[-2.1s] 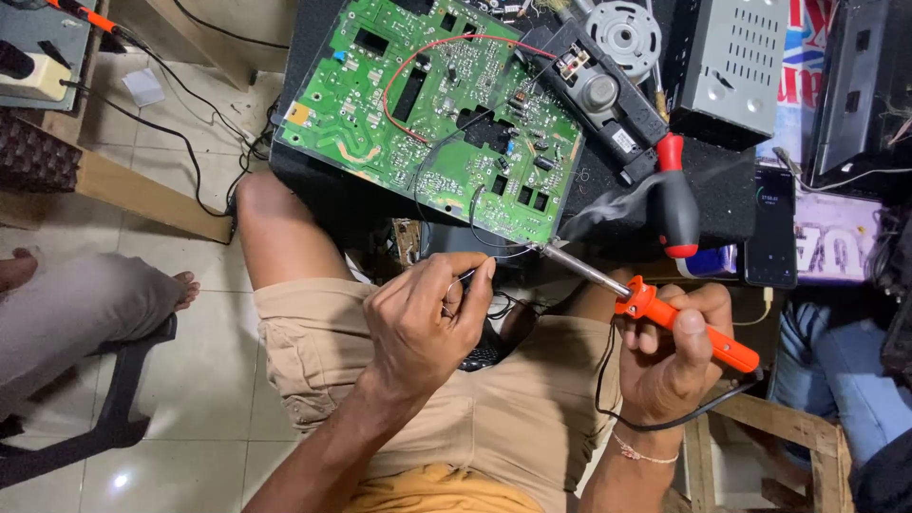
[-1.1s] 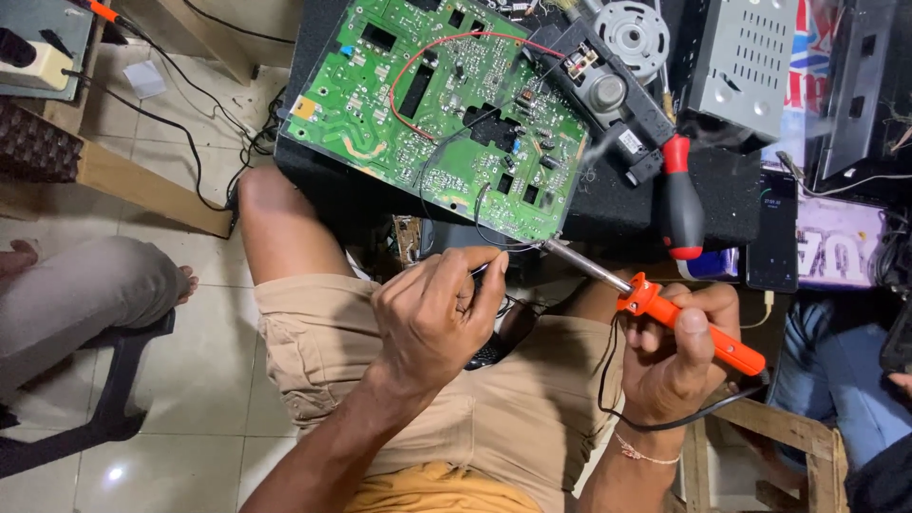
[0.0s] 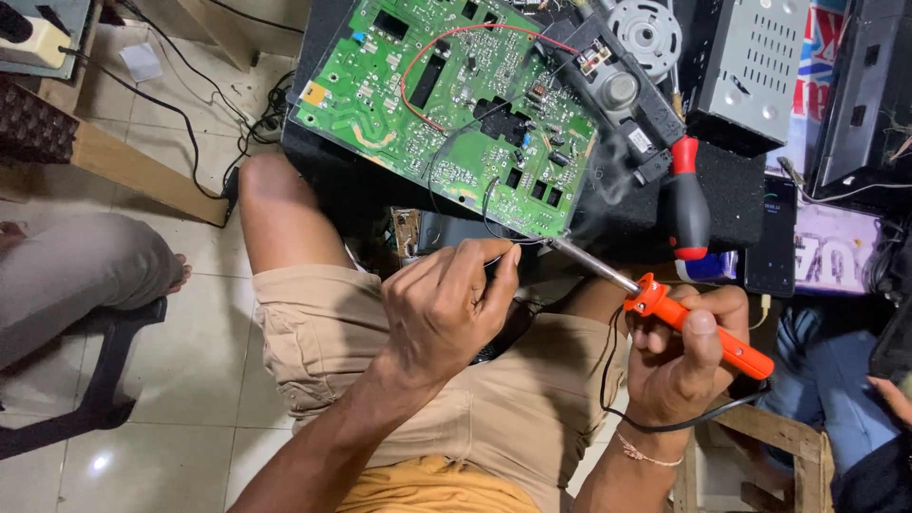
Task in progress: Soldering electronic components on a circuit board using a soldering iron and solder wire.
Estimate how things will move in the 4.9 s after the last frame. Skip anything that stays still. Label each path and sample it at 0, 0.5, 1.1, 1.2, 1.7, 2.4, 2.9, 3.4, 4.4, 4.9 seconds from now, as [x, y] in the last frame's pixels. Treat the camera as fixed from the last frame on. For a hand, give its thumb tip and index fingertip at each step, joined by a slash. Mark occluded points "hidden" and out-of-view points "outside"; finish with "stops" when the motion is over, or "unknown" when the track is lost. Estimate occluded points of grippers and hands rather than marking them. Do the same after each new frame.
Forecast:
piece of solder wire: [523, 244] [525, 242] [527, 242] [529, 242] [530, 242] [533, 243] [510, 267] [503, 280] [487, 303] [487, 304]
left hand: [504, 249]/[498, 249] [506, 248]/[502, 246] [510, 246]/[505, 245] [511, 247]/[504, 248] [510, 247]/[505, 247] [516, 245]/[510, 245] [493, 273]/[487, 271] [488, 282]/[484, 285] [474, 286]/[479, 284] [474, 289]/[478, 288]
right hand: [703, 313]/[699, 312] [701, 313]/[699, 314] [699, 314]/[698, 322] [702, 317]/[698, 321] [703, 316]/[698, 322] [703, 320]/[699, 322] [695, 317]/[703, 319] [698, 321]/[712, 318] [704, 322]/[719, 319] [711, 325]/[720, 324]

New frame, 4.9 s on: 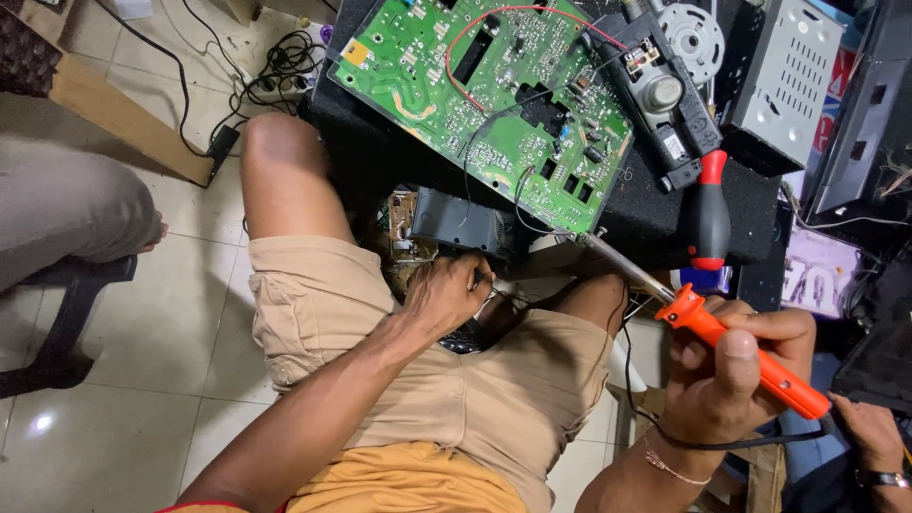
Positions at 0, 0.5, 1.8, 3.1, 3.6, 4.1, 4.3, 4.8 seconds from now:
orange soldering iron: [693, 315] [685, 311] [689, 314] [735, 316] [736, 295] [706, 271] [700, 260] [675, 244]
piece of solder wire: [492, 295] [491, 295] [493, 293] [498, 285] [526, 307] [507, 169] [521, 161] [545, 176]
left hand: [481, 279]/[484, 278] [481, 279]/[486, 279] [481, 279]/[485, 277] [493, 279]/[487, 276] [514, 311]/[512, 306] [491, 170]/[491, 160] [509, 161]/[503, 157] [527, 174]/[518, 182]
right hand: [744, 334]/[746, 334] [733, 330]/[742, 329] [738, 333]/[748, 332] [792, 341]/[790, 341] [798, 322]/[797, 321] [762, 290]/[769, 293] [756, 280]/[758, 281] [738, 247]/[722, 258]

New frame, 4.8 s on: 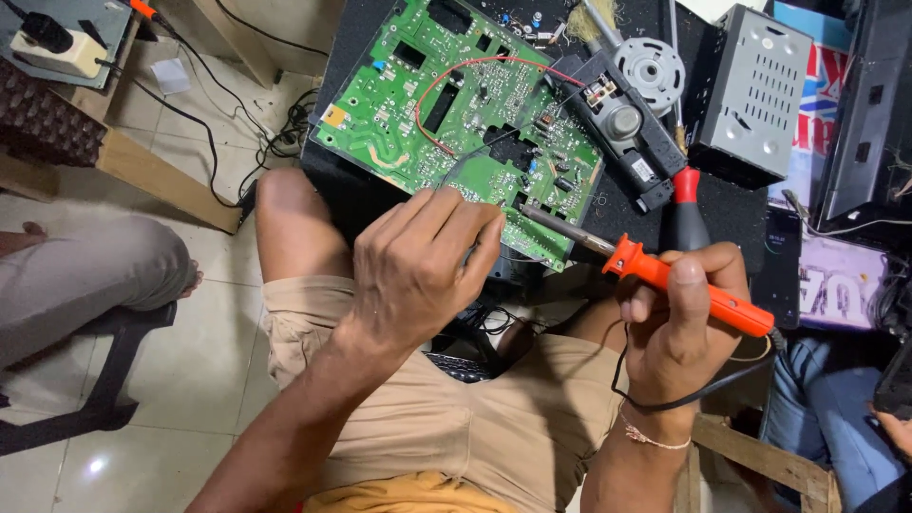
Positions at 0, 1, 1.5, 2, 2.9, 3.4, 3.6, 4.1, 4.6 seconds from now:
orange soldering iron: [637, 262] [624, 257] [623, 255] [620, 255] [621, 255] stops
piece of solder wire: [506, 211] [494, 205] [495, 204] [495, 204] [497, 204] [497, 204] [497, 204] [500, 204] [475, 203]
left hand: [491, 210]/[482, 218] [477, 207]/[471, 211] [477, 206]/[471, 211] [477, 205]/[471, 210] [481, 205]/[474, 212] [481, 202]/[472, 213] [482, 201]/[474, 212] [484, 201]/[473, 215] [466, 214]/[481, 183]
right hand: [691, 262]/[682, 273] [671, 260]/[672, 266] [671, 260]/[674, 267] [669, 258]/[665, 268] [669, 259]/[670, 268] [670, 259]/[666, 267] [669, 260]/[668, 268] [669, 260]/[663, 269] [677, 261]/[673, 269]

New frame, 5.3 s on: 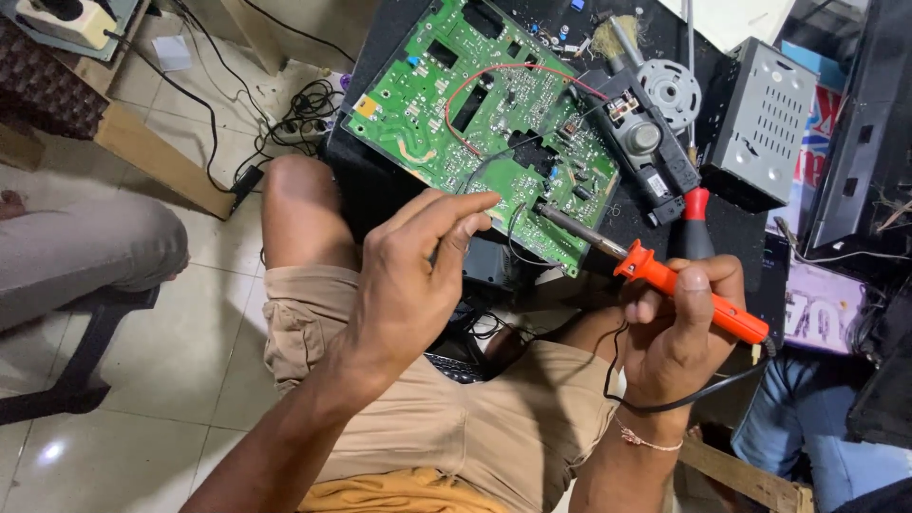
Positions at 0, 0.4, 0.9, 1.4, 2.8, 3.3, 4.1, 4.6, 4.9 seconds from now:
piece of solder wire: [492, 218] [510, 206] [514, 202] [515, 204] [522, 206] [523, 206] [496, 244] [481, 256] [470, 278]
left hand: [476, 223]/[493, 197] [495, 214]/[502, 199] [497, 204]/[504, 198] [501, 203]/[497, 202] [510, 207]/[504, 204] [507, 206]/[505, 207] [480, 250]/[482, 241] [465, 262]/[467, 257] [457, 284]/[459, 277]

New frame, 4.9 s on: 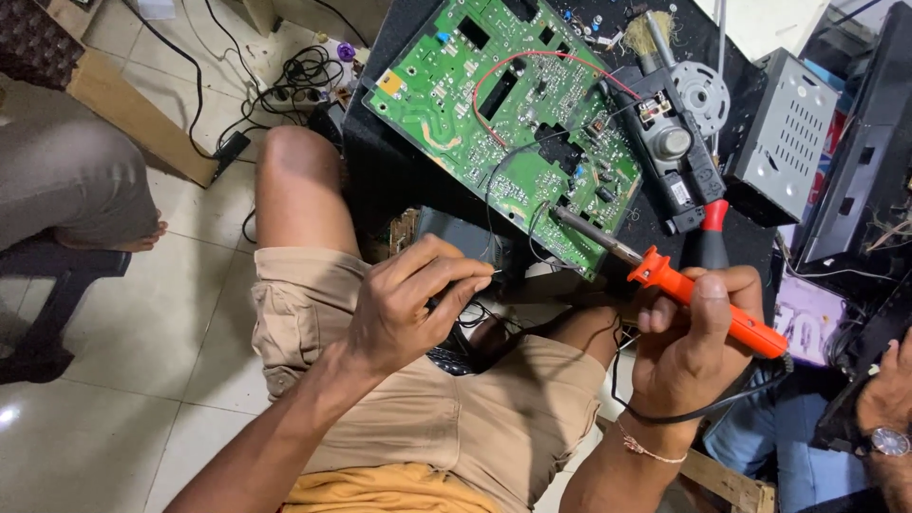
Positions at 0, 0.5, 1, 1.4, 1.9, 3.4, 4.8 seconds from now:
piece of solder wire: [494, 272] [487, 297] [484, 301] [484, 300] [481, 300] [481, 300] [506, 322]
left hand: [480, 278]/[484, 271] [473, 301]/[480, 297] [475, 302]/[478, 301] [476, 302]/[477, 301] [473, 300]/[475, 302] [473, 302]/[476, 302] [532, 291]/[532, 283]
right hand: [716, 281]/[704, 290] [718, 284]/[708, 291] [710, 288]/[718, 291] [700, 282]/[714, 290] [685, 285]/[712, 283] [692, 291]/[719, 290] [694, 280]/[713, 281]

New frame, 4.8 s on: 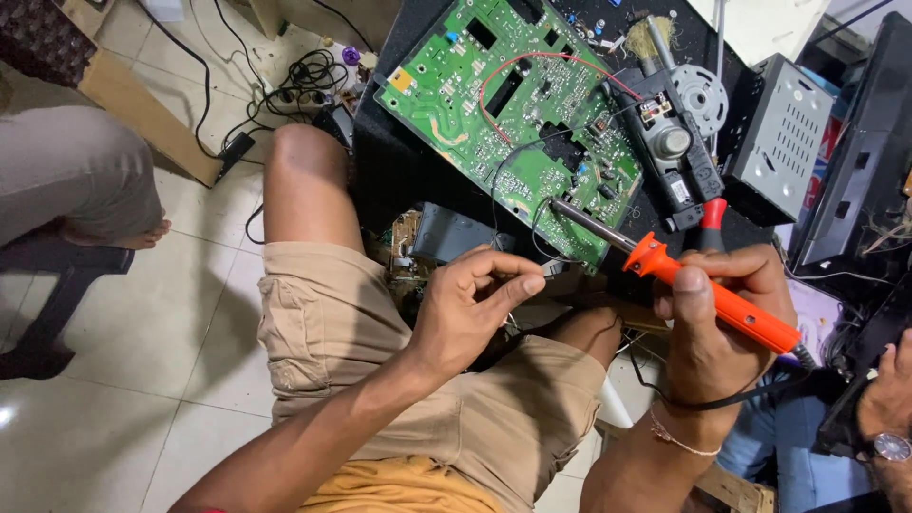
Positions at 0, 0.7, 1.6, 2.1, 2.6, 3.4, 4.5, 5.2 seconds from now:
piece of solder wire: [510, 316] [524, 308] [526, 305] [527, 306] [527, 308] [525, 309] [529, 306] [531, 303]
left hand: [536, 285]/[536, 279] [546, 273]/[541, 269] [540, 260]/[537, 259] [541, 262]/[539, 261] [542, 264]/[539, 262] [541, 263]/[537, 263] [544, 260]/[541, 259] [545, 256]/[544, 258]
right hand: [693, 275]/[712, 276] [693, 266]/[715, 268] [702, 263]/[716, 265] [710, 263]/[726, 265] [708, 260]/[719, 263] [710, 267]/[727, 270] [706, 264]/[722, 269] [718, 265]/[729, 271]

